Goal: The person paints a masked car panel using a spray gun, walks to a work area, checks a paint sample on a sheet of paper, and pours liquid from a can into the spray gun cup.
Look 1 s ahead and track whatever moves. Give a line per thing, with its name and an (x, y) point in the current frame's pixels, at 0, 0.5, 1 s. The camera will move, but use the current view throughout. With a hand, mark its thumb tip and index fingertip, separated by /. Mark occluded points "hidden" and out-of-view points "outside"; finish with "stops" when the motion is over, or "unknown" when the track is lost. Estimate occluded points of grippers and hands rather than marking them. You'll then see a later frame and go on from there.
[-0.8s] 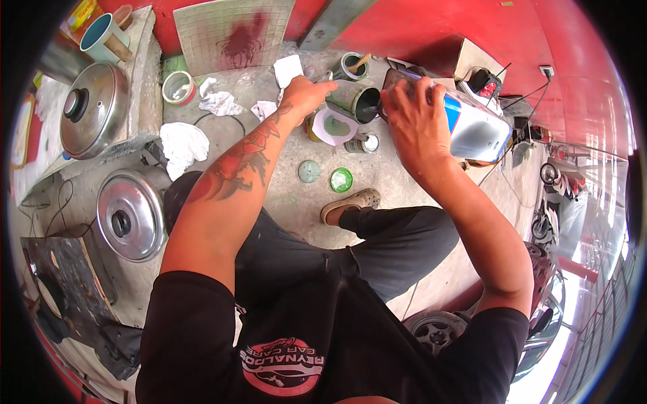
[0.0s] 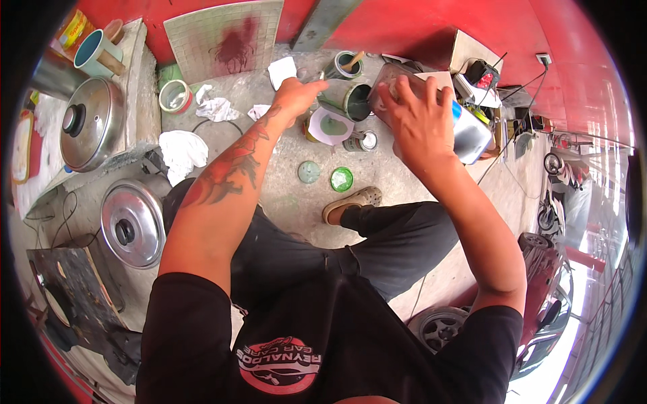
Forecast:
rectangular metal can with blue label: (445, 116) (420, 149) (401, 146)
spray gun with metal paint cup: (346, 99) (326, 83) (321, 82)
left hand: (326, 84)/(310, 91) (301, 70)/(296, 82) (295, 69)/(292, 80)
right hand: (404, 116)/(394, 85) (426, 162)/(458, 134) (401, 157)/(432, 137)

